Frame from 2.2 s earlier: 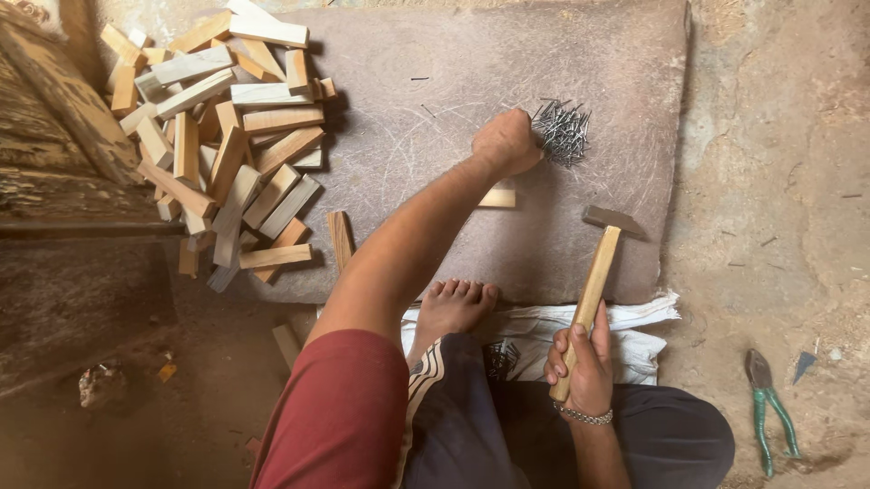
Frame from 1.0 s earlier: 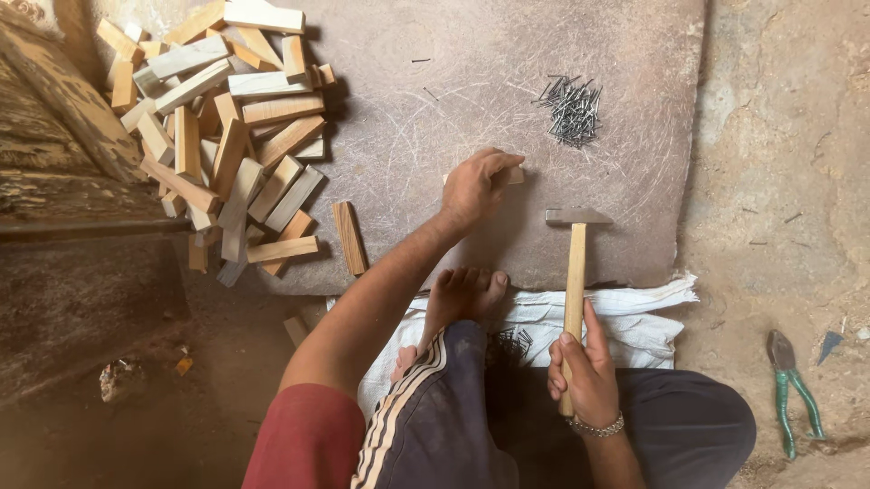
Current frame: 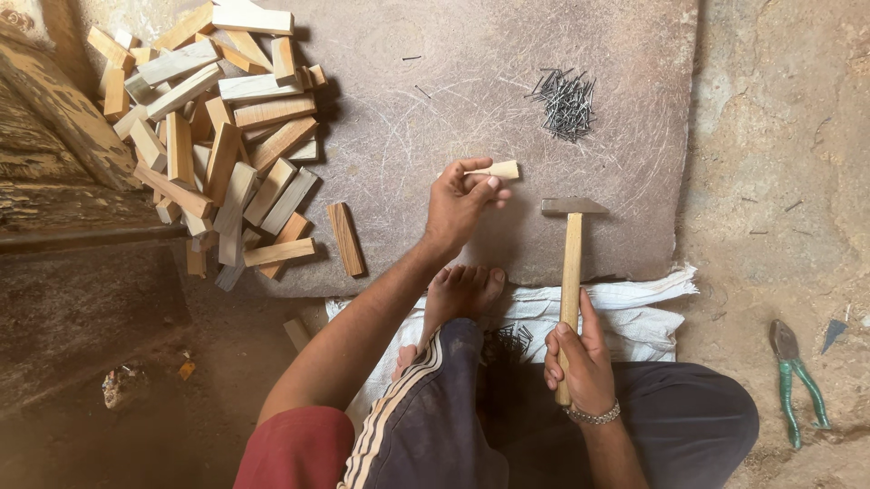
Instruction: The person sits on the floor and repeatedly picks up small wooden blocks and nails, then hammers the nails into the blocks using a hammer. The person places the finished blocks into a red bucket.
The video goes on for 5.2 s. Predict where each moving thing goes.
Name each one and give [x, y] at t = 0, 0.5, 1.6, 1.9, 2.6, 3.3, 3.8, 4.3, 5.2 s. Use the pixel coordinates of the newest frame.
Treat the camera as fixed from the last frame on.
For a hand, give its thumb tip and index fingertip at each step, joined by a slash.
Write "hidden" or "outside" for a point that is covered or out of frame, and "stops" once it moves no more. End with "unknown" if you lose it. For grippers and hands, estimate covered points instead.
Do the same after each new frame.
wooden-handled hammer: [571, 276] [573, 277] [579, 230] [552, 225] [575, 270] [585, 268] [584, 272] [555, 250] [578, 276]
left hand: [488, 178]/[489, 166] [507, 167]/[515, 162] [511, 174]/[507, 134] [512, 177]/[498, 124] [503, 180]/[509, 149] [489, 199]/[487, 177] [544, 138]/[548, 125] [511, 147]/[515, 141] [509, 153]/[517, 146]
right hand: [563, 326]/[578, 288] [566, 328]/[580, 289] [563, 304]/[594, 267] [548, 289]/[572, 249] [562, 323]/[589, 288] [565, 323]/[593, 288] [565, 325]/[594, 291] [546, 305]/[570, 269] [559, 329]/[588, 293]

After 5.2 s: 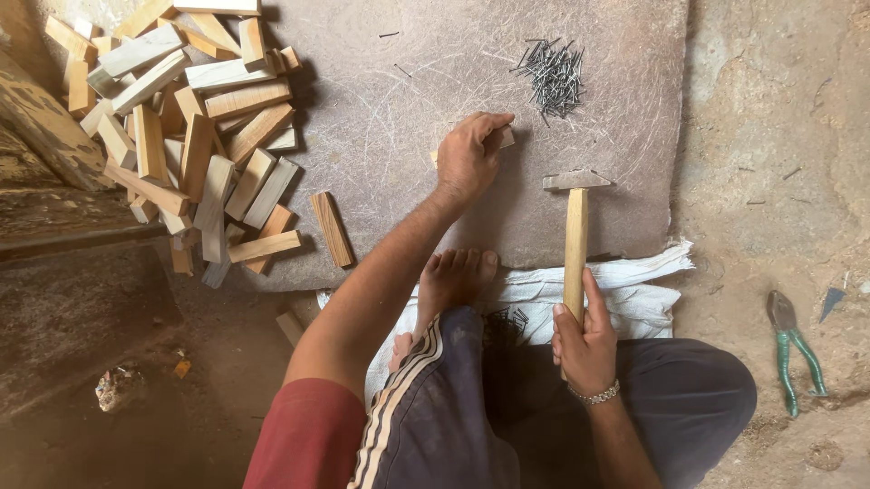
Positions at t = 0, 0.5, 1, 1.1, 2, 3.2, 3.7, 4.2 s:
wooden-handled hammer: [575, 253] [572, 248] [536, 197] [546, 191] [583, 273] [586, 256] [589, 262] [600, 260]
brown grained wooden block: [332, 228] [332, 228] [332, 228] [332, 228] [332, 228] [332, 228] [409, 189] [474, 162]
left hand: [500, 129]/[507, 121] [504, 130]/[511, 125] [504, 140]/[493, 96] [504, 142]/[491, 96] [462, 161]/[461, 139] [343, 242]/[307, 241] [393, 194]/[416, 190] [484, 169]/[474, 151]
right hand: [557, 308]/[585, 269] [554, 302]/[583, 263] [532, 251]/[556, 212] [543, 256]/[566, 216] [570, 318]/[592, 285] [577, 298]/[589, 256] [577, 305]/[594, 267] [587, 305]/[607, 269]

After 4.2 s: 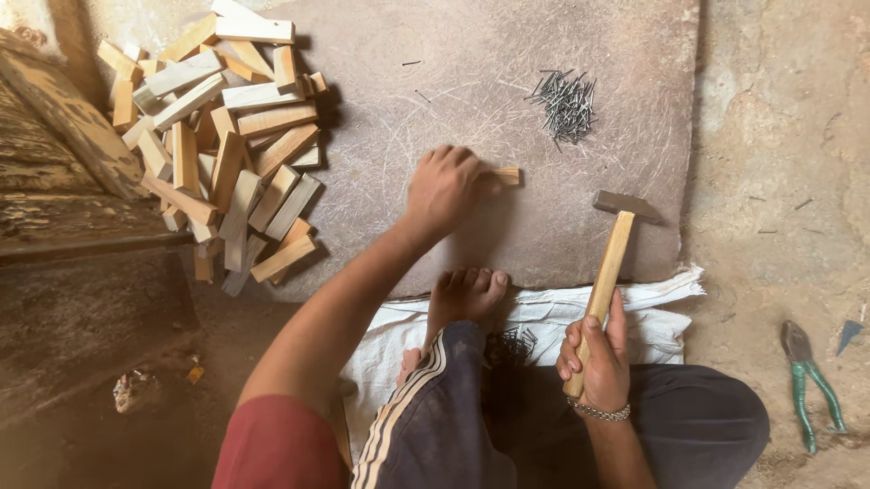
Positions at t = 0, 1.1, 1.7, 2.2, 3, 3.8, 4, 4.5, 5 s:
wooden-handled hammer: [606, 276] [561, 248] [585, 275] [584, 269] [542, 225] [575, 234] [556, 217] [569, 256] [612, 273]
brown grained wooden block: [487, 177] [489, 176] [479, 175] [477, 175] [469, 172] [472, 177] [473, 174] [474, 177] [489, 198]
left hand: [496, 184]/[486, 166] [489, 165]/[494, 145] [506, 165]/[510, 157] [506, 164]/[510, 156] [505, 173]/[490, 122] [501, 181]/[490, 121] [499, 180]/[490, 120] [499, 179]/[505, 148] [471, 187]/[445, 179]
right hand: [593, 319]/[612, 286] [545, 298]/[572, 261] [580, 322]/[594, 282] [589, 313]/[588, 275] [538, 280]/[558, 237] [553, 284]/[576, 260] [552, 275]/[570, 237] [559, 309]/[581, 276] [586, 319]/[618, 285]

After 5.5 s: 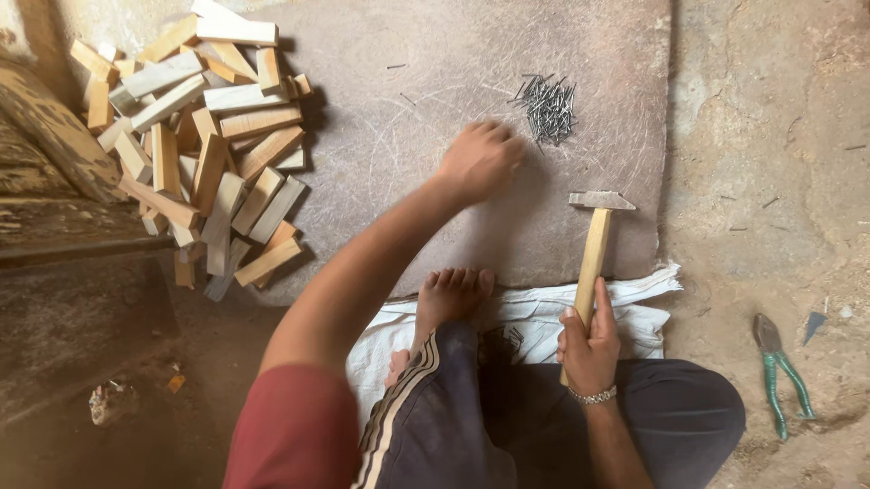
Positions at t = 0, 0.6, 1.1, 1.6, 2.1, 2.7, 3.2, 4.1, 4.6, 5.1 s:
wooden-handled hammer: [590, 268] [580, 271] [553, 267] [573, 280] [573, 278] [564, 214] [594, 220] [569, 249] [544, 256] [543, 247]
brown grained wooden block: [481, 190] [487, 187] [473, 181] [472, 173] [473, 174] [471, 170] [477, 171] [585, 148] hidden hidden
grey-beige wooden block: [277, 209] [277, 209] [277, 209] [277, 209] [277, 209] [277, 209] [277, 209] [277, 209] [277, 209] [245, 158]
left hand: [517, 170]/[518, 150] [535, 132]/[541, 130] [507, 171]/[509, 167] [505, 160]/[513, 156] [506, 162]/[512, 156] [504, 167]/[496, 119] [495, 173]/[497, 120] [590, 174]/[591, 168] [774, 115]/[703, 131] [262, 175]/[253, 163]
right hand: [568, 312]/[599, 278] [561, 316]/[589, 282] [545, 310]/[569, 274] [570, 321]/[582, 283] [569, 319]/[583, 282] [546, 276]/[572, 239] [556, 274]/[589, 244] [549, 278]/[561, 253] [545, 281]/[558, 250] [538, 285]/[551, 248]

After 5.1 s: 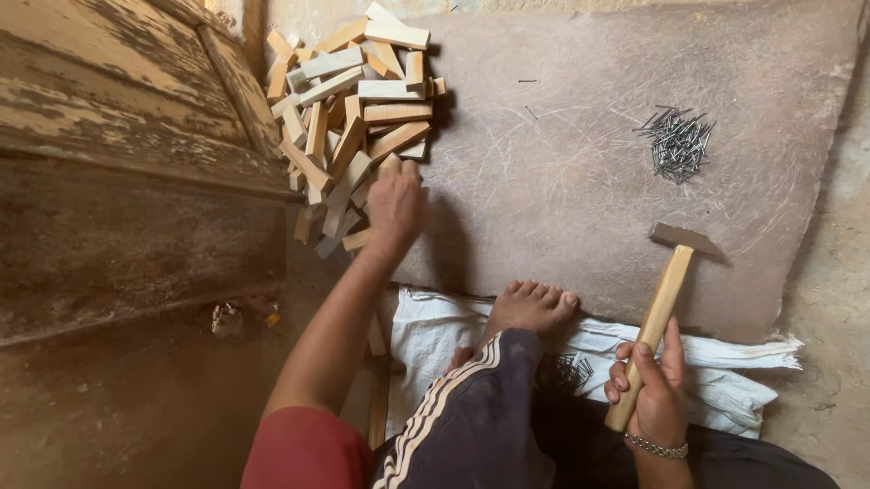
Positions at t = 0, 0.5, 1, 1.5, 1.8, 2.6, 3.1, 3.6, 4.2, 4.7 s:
wooden-handled hammer: [659, 310] [664, 305] [689, 321] [688, 321] [689, 324] [652, 328] [673, 330] [674, 329] [668, 330] [666, 329]
grey-beige wooden block: [406, 174] [404, 183] [587, 224] [590, 218] [590, 218] [590, 218] [594, 195] [596, 200] [585, 205] [585, 205]
left hand: [413, 189]/[410, 179] [405, 187]/[399, 187] [586, 226]/[607, 217] [606, 169]/[612, 184] [673, 173]/[644, 177] [637, 159]/[632, 162] [613, 197]/[618, 196] [618, 192]/[629, 192] [639, 177]/[648, 170] [636, 155]/[629, 154]
right hand: [645, 346]/[668, 313] [646, 344]/[673, 310] [668, 355]/[700, 326] [668, 356]/[700, 327] [665, 359]/[698, 331] [629, 366]/[664, 332] [652, 369]/[683, 333] [659, 369]/[683, 333] [652, 369]/[678, 335] [647, 371]/[675, 336]

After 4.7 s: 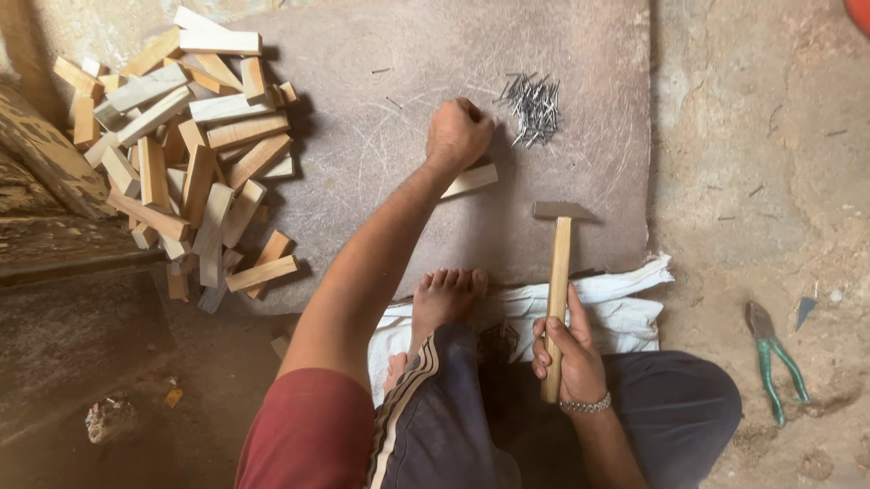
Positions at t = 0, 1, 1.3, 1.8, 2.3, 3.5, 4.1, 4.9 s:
wooden-handled hammer: [559, 280] [558, 282] [559, 281] [558, 278] [537, 225] [572, 275] [572, 277] [533, 266]
left hand: [494, 122]/[487, 122] [490, 170]/[493, 167] [489, 169]/[493, 167] [492, 172]/[495, 167] [492, 178]/[481, 138] [457, 165]/[439, 157] [486, 180]/[477, 165] [485, 158]/[483, 152]
right hand: [553, 324]/[567, 283] [554, 323]/[567, 283] [555, 323]/[569, 284] [551, 320]/[567, 281] [528, 283]/[551, 246] [557, 321]/[584, 285] [553, 321]/[583, 284] [529, 317]/[546, 278]

